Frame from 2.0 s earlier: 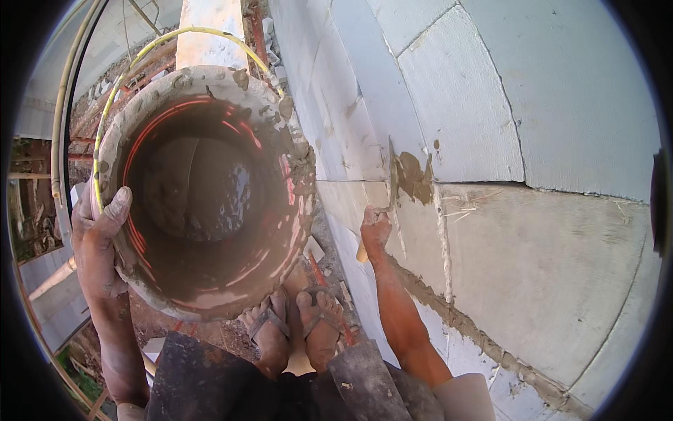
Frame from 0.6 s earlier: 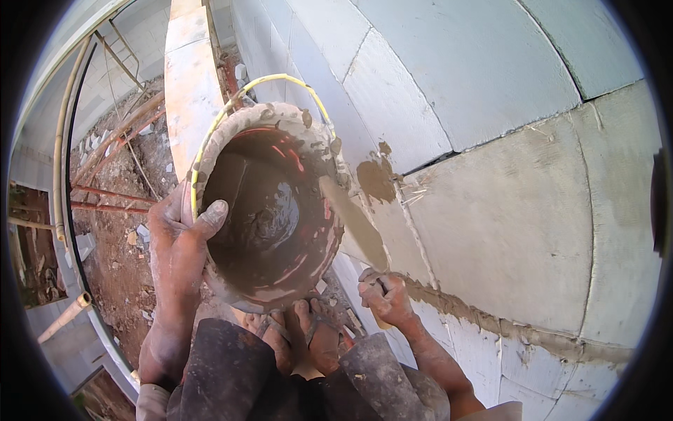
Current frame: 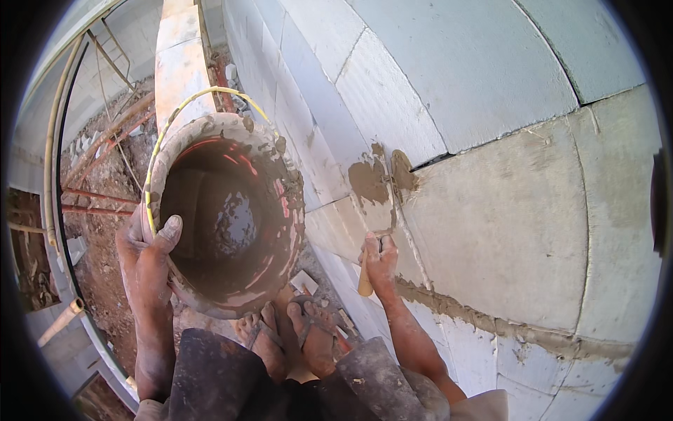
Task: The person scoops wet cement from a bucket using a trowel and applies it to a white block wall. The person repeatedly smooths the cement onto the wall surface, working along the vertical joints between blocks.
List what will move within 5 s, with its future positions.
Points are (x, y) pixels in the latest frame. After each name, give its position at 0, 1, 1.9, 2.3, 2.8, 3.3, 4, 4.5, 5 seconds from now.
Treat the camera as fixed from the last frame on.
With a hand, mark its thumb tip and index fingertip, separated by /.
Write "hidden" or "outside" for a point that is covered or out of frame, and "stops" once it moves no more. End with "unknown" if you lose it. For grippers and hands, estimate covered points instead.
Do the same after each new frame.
red cement bucket with yellow handle: (226, 214) (228, 210) (224, 206) (221, 202) (186, 203) (137, 238) (190, 254) (162, 277) (154, 266)
trowel with wooden handle: (391, 223) (383, 221) (396, 249) (359, 236) (343, 227) (368, 225) (373, 288) (330, 197) (346, 163)
left hand: (173, 225)/(163, 197) (174, 210)/(170, 180) (174, 210)/(167, 177) (164, 205)/(161, 171) (120, 224)/(124, 192) (65, 261)/(68, 228) (114, 299)/(102, 268) (104, 310)/(102, 284) (89, 297)/(90, 268)
right hand: (368, 235)/(367, 242) (360, 235)/(366, 237) (369, 260)/(374, 264) (333, 256)/(342, 247) (313, 232)/(325, 228) (332, 227)/(348, 224) (345, 299)/(343, 300) (315, 182)/(310, 184) (333, 137)/(330, 146)

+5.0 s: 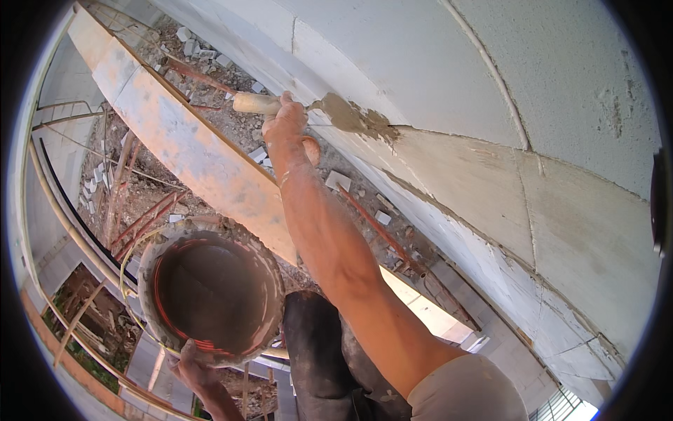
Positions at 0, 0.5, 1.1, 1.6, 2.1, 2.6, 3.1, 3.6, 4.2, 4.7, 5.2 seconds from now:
red cement bucket with yellow handle: (210, 292) (211, 302) (211, 302) (214, 296) (211, 295) (213, 299) (215, 297) (210, 297) (213, 304) (208, 308) (216, 281)
trowel with wooden handle: (313, 106) (332, 109) (368, 226) (338, 161) (389, 182) (430, 186) (330, 184) (320, 132) (329, 128) (388, 257) (322, 263)
left hand: (192, 347)/(178, 328) (191, 361)/(170, 340) (194, 357)/(179, 338) (193, 350)/(179, 333) (193, 352)/(178, 333) (190, 354)/(175, 335) (192, 352)/(180, 337) (189, 351)/(181, 337) (189, 360)/(176, 343) (192, 364)/(178, 349) (223, 351)/(186, 299)
right hand: (290, 89)/(292, 94) (305, 88)/(306, 93) (355, 238)/(349, 239) (328, 158)/(322, 172) (381, 192)/(386, 209) (428, 184)/(416, 207) (309, 204)/(313, 204) (291, 132)/(308, 128) (295, 137)/(309, 129) (379, 295)/(382, 282) (341, 278)/(335, 254)

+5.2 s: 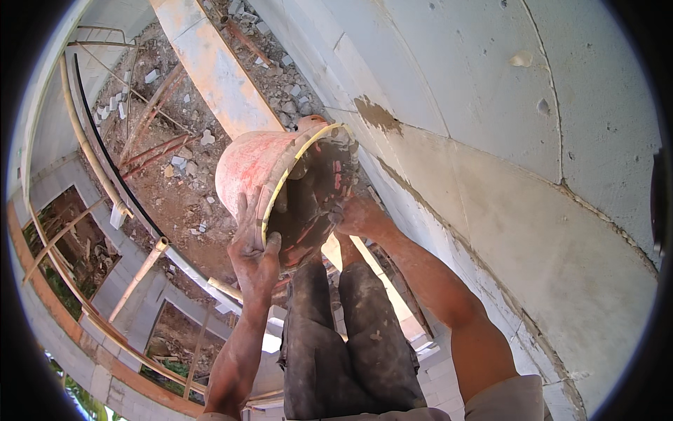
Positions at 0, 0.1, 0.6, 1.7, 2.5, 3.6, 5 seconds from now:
red cement bucket with yellow handle: (286, 192) (286, 191) (282, 171) (275, 207) (251, 226) (266, 215) (271, 212)
trowel with wooden handle: (328, 214) (326, 213) (414, 178) (418, 201) (378, 160) (385, 192) (403, 161)
left hand: (273, 238)/(259, 200) (265, 235)/(255, 204) (254, 209)/(243, 190) (249, 247)/(244, 237) (229, 262)/(221, 253) (244, 250)/(239, 239) (252, 246)/(242, 229)
right hand: (339, 227)/(338, 209) (345, 231)/(346, 213) (393, 194)/(393, 200) (393, 209)/(393, 214) (352, 159)/(350, 166) (378, 211)/(386, 204) (386, 174)/(392, 181)

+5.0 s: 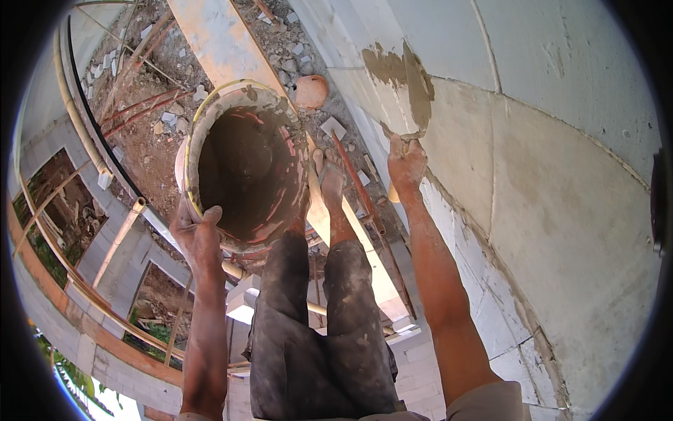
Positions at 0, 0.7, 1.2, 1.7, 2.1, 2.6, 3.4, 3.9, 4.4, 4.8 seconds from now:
red cement bucket with yellow handle: (244, 168) (247, 223) (270, 210) (240, 182) (241, 209) (263, 195) (239, 214) (185, 388) outside (179, 353)
trowel with wooden handle: (419, 124) (380, 258) (351, 239) (459, 189) (443, 159) (446, 146) (461, 169) (414, 309) (319, 313) (491, 247)
left hand: (216, 211)/(206, 189) (228, 283)/(207, 229) (237, 295)/(213, 229) (204, 256)/(190, 225) (210, 267)/(200, 241) (226, 255)/(217, 234) (209, 279)/(200, 261) (200, 408)/(157, 376) outside/(145, 414) (153, 394)/(132, 363)
right hand: (395, 136)/(402, 147) (408, 273)/(424, 251) (364, 260)/(370, 233) (422, 203)/(427, 204) (415, 175)/(421, 179) (421, 163)/(421, 175) (431, 179)/(436, 188) (444, 339)/(466, 315) (355, 337)/(357, 302) (442, 285)/(436, 277)

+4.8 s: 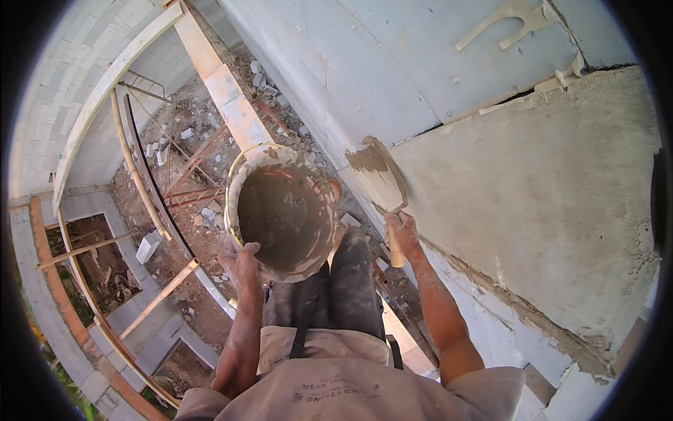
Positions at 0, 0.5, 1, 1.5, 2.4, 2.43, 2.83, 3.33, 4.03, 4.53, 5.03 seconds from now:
red cement bucket with yellow handle: (282, 214) (258, 240) (303, 221) (287, 219) (301, 222) (303, 218) (300, 215) (320, 201) (256, 219) (235, 227) (301, 203)
trowel with wooden handle: (400, 204) (379, 182) (414, 192) (384, 203) (424, 179) (429, 173) (393, 233) (356, 247) (404, 222) (389, 199) (399, 169)
left hand: (251, 250)/(249, 235) (237, 270)/(231, 255) (272, 250)/(269, 233) (257, 258)/(251, 239) (263, 254)/(259, 234) (267, 251)/(263, 229) (284, 246)/(281, 222) (280, 246)/(276, 218) (213, 245)/(207, 225) (196, 253)/(187, 243) (248, 226)/(246, 207)
right hand: (381, 224)/(383, 229) (366, 198)/(375, 199) (393, 205)/(401, 218) (373, 225)/(385, 216) (393, 196)/(396, 198) (398, 197)/(400, 200) (407, 266)/(411, 250) (377, 269)/(376, 245) (393, 249)/(405, 243) (383, 219)/(391, 213) (376, 202)/(383, 192)

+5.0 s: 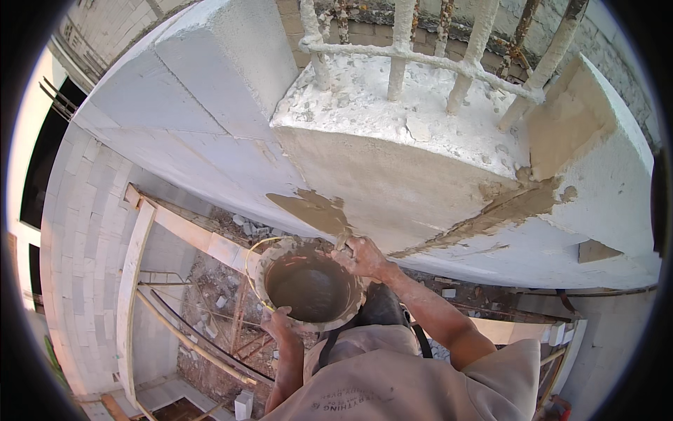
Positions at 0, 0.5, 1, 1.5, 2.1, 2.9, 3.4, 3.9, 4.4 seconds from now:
red cement bucket with yellow handle: (310, 284) (336, 284) (311, 281) (291, 278) (293, 296) (324, 250) (342, 253) (348, 266) (343, 258)
trowel with wooden handle: (334, 228) (397, 249) (397, 256) (397, 263) (386, 214) (415, 211) (422, 210) (388, 262) (423, 209)
left hand: (286, 314)/(280, 305) (369, 243)/(368, 235) (475, 248)/(473, 244) (268, 303)/(272, 302) (284, 316)/(286, 316) (307, 272)/(299, 276) (331, 275)/(325, 270) (350, 292)/(340, 281) (331, 296)/(314, 279)
right hand: (333, 255)/(339, 246) (395, 281)/(405, 274) (414, 309)/(422, 298) (403, 292)/(410, 272) (383, 235)/(391, 226) (406, 234)/(406, 235) (410, 236)/(411, 235) (408, 265)/(400, 258) (425, 231)/(424, 235)

